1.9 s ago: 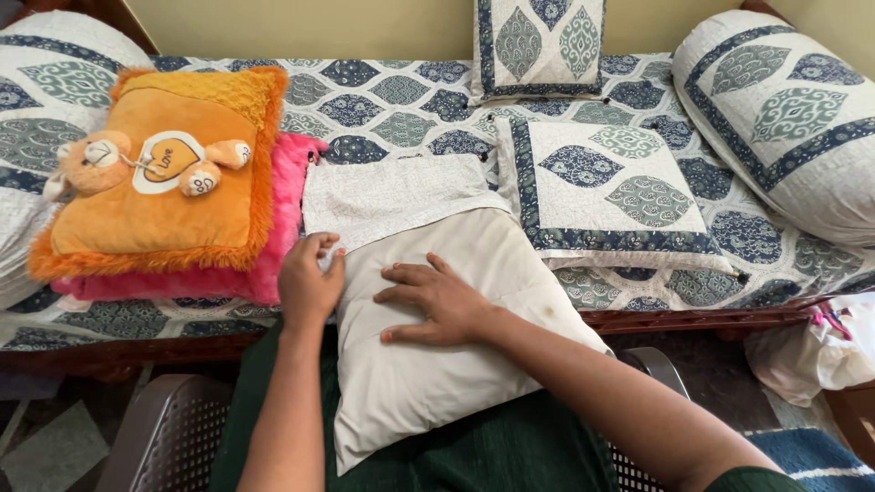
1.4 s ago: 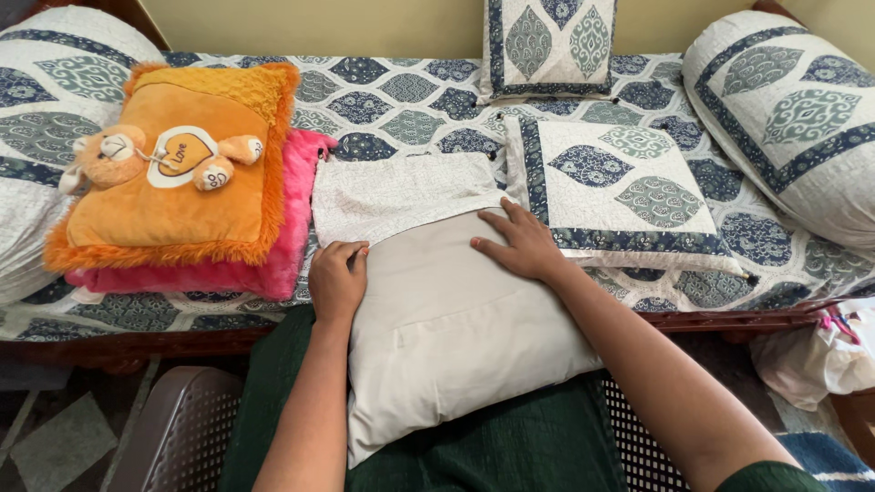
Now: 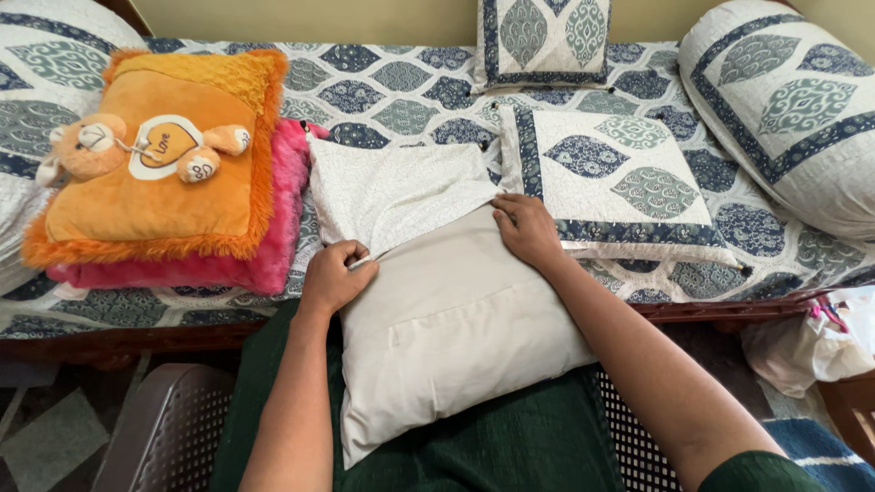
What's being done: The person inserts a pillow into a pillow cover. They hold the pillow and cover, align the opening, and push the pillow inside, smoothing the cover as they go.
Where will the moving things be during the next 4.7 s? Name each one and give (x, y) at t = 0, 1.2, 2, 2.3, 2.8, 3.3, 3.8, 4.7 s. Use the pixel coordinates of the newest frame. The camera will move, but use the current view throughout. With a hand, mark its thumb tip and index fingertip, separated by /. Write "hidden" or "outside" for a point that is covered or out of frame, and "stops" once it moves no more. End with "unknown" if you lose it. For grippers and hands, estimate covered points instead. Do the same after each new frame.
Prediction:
plain beige pillow: (454, 312) (451, 311) (446, 296) (448, 304) (447, 301) (445, 295) (440, 293) (438, 292)
white patterned pillow cover: (399, 191) (402, 198) (415, 176) (413, 185) (412, 184) (409, 183) stops
left hand: (373, 263)/(364, 261) (330, 271)/(319, 276) (331, 250)/(339, 251) (337, 265)/(331, 274) (346, 292)/(342, 299) (480, 300)/(464, 252) (534, 365)/(544, 300) (522, 360)/(528, 295)
right hand: (498, 213)/(495, 204) (507, 213)/(504, 209) (535, 195)/(532, 201) (515, 219)/(519, 216) (524, 223)/(521, 214) (527, 221)/(522, 216) (519, 220)/(524, 216) (508, 206)/(509, 206)

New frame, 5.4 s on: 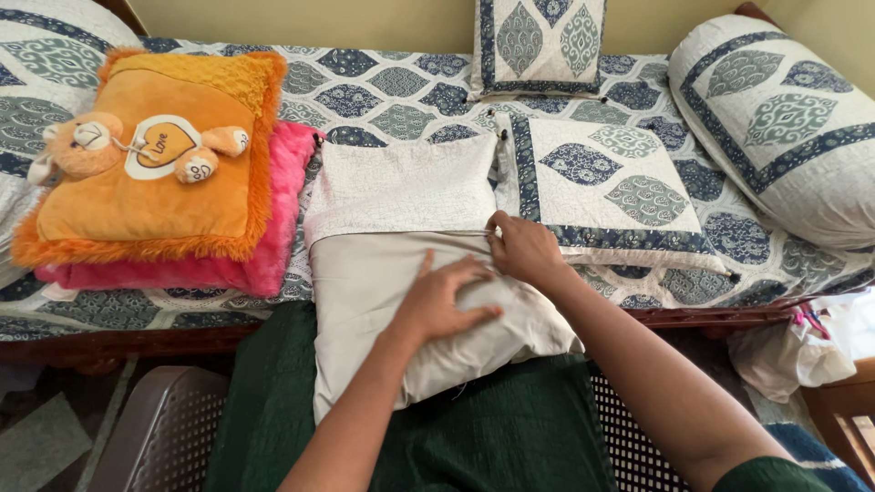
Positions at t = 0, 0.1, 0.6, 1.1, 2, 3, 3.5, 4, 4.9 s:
plain beige pillow: (424, 301) (426, 301) (423, 299) (433, 291) (431, 277) (442, 265) (440, 288) (443, 290) (441, 300)
white patterned pillow cover: (403, 189) (404, 187) (407, 182) (407, 183) (412, 178) (393, 158) (383, 192) (391, 194) (389, 201)
left hand: (503, 320)/(490, 280) (479, 294)/(460, 261) (408, 248)/(377, 223) (315, 252)/(314, 249) (320, 259)/(331, 263) (344, 228)/(333, 242) (346, 249)/(334, 232) (371, 250)/(366, 250) (400, 269)/(373, 283)
right hand: (489, 237)/(493, 229) (485, 239)/(490, 222) (471, 238)/(471, 222) (395, 391)/(370, 312) (391, 347)/(383, 319) (409, 359)/(364, 268) (410, 398)/(353, 329) (407, 312)/(403, 274) (482, 219)/(477, 214)

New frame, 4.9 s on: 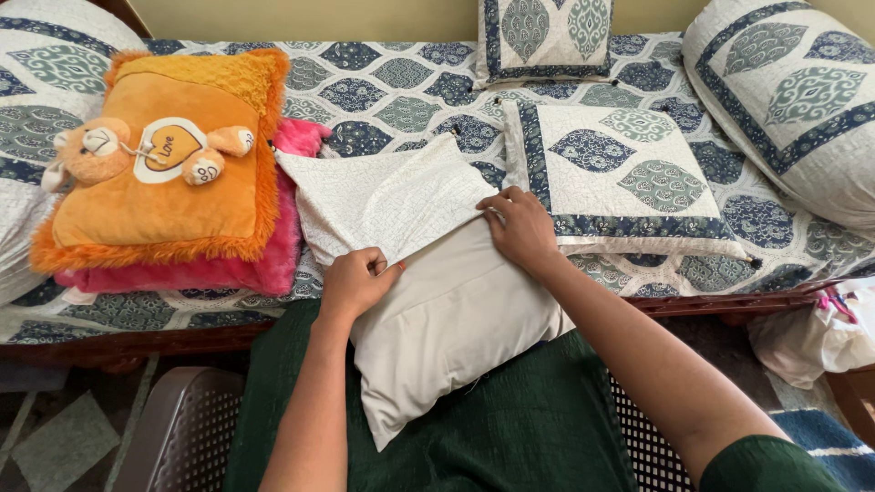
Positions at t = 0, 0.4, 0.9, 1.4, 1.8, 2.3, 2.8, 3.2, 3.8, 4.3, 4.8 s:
plain beige pillow: (446, 298) (449, 298) (452, 295) (458, 293) (457, 290) (458, 304) (458, 306) (460, 303) (452, 285) (453, 285) (448, 273)
white patterned pillow cover: (390, 200) (389, 198) (417, 194) (419, 196) (418, 192) (429, 200) (428, 202) (431, 198) (427, 191) stops
left hand: (403, 268)/(377, 283) (386, 264)/(352, 270) (368, 258)/(355, 251) (348, 278)/(342, 264) (345, 282)/(340, 267) (352, 301)/(348, 292) (353, 299)/(348, 293) (359, 300)/(358, 295) (353, 301)/(346, 289) (518, 328)/(484, 252) (530, 330)/(539, 273)
right hand: (485, 214)/(480, 210) (499, 211)/(495, 212) (527, 230)/(521, 226) (541, 228)/(529, 204) (534, 208)/(526, 200) (543, 223)/(551, 226) (516, 247)/(529, 191) (416, 405)/(347, 348) (395, 369)/(355, 300) (541, 213)/(536, 191) (532, 195)/(533, 193)

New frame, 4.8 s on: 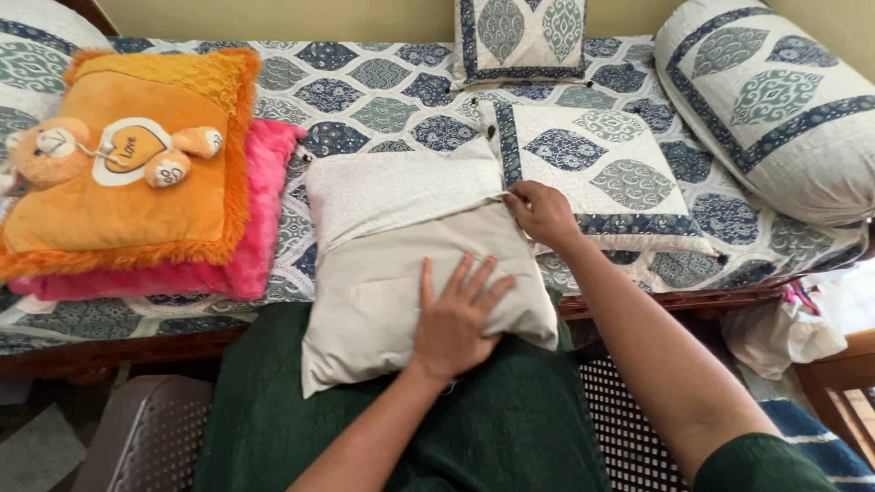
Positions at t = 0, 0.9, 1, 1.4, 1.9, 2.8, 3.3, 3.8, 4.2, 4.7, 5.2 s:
plain beige pillow: (424, 273) (391, 277) (393, 277) (395, 279) (393, 282) (396, 286) (411, 281) (420, 269) (434, 257) (428, 272) (422, 288)
white patterned pillow cover: (403, 189) (401, 181) (402, 185) (402, 191) (402, 199) (400, 201) (408, 194) (405, 179) (412, 172) (410, 191) (396, 202)
left hand: (505, 330)/(513, 273) (465, 323)/(471, 269) (466, 331)/(478, 279) (468, 335)/(477, 272) (463, 334)/(462, 266) (305, 247)/(292, 246) (307, 247)/(320, 254) (333, 221)/(331, 244) (355, 228)/(349, 240) (348, 254)/(332, 276) (417, 278)/(407, 252)
right hand: (509, 196)/(511, 194) (466, 236)/(486, 240) (463, 257)/(486, 254) (480, 250)/(498, 255) (487, 273)/(495, 271) (405, 307)/(428, 287) (379, 384)/(330, 342) (388, 328)/(340, 261) (399, 308)/(356, 237) (390, 328)/(359, 248) (437, 262)/(448, 250)

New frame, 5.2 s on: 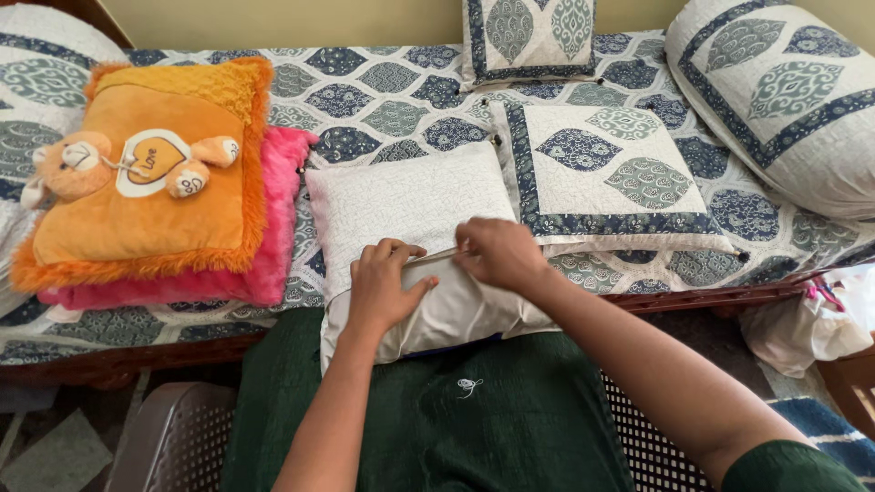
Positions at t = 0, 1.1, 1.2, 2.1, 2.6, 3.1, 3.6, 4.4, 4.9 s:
plain beige pillow: (437, 290) (444, 286) (445, 286) (444, 285) (444, 288) (443, 286) (444, 300) (442, 311) (443, 310)
white patterned pillow cover: (409, 205) (407, 207) (408, 207) (407, 208) (406, 208) (406, 208) (414, 214) (418, 219) (421, 218)
left hand: (432, 280)/(421, 254) (423, 258)/(416, 259) (423, 258)/(417, 258) (422, 258)/(416, 258) (422, 258)/(417, 258) (423, 260)/(420, 261) (431, 282)/(426, 277) (420, 304)/(419, 292) (382, 286)/(383, 275)
right hand: (451, 263)/(461, 251) (517, 255)/(513, 237) (515, 250)/(513, 237) (509, 234)/(508, 230) (498, 258)/(506, 243) (516, 238)/(513, 230) (527, 260)/(523, 254) (514, 307)/(522, 270) (507, 302)/(513, 276)

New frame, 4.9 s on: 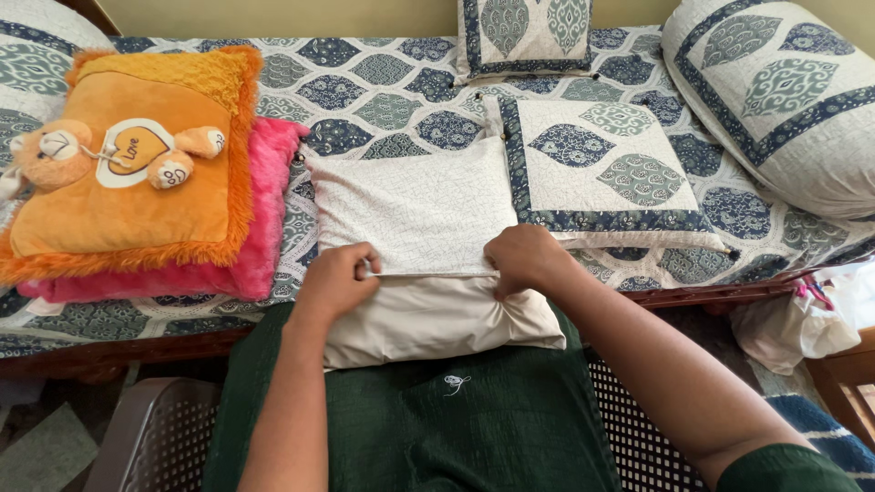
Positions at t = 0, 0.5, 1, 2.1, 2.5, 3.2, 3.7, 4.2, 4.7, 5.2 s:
plain beige pillow: (435, 309) (423, 309) (435, 302) (437, 287) (439, 279) (446, 273) (428, 284) (433, 283) (422, 301) (403, 310)
white patterned pillow cover: (413, 215) (416, 216) (417, 211) (415, 202) (419, 199) (412, 193) (405, 203) (403, 210) (413, 211) (410, 215)
left hand: (373, 284)/(373, 273) (336, 282)/(328, 273) (347, 293)/(341, 284) (329, 271)/(321, 251) (334, 294)/(331, 311) (346, 287)/(328, 307) (376, 310)/(355, 304) (493, 338)/(507, 296) (490, 320)/(489, 263) (483, 321)/(470, 275)
right hand: (500, 300)/(506, 274) (450, 308)/(440, 278) (410, 351)/(349, 312) (408, 317)/(369, 264) (417, 302)/(383, 247) (421, 290)/(408, 235) (441, 286)/(431, 254) (491, 219)/(496, 218) (463, 242)/(466, 242) (478, 281)/(481, 274)

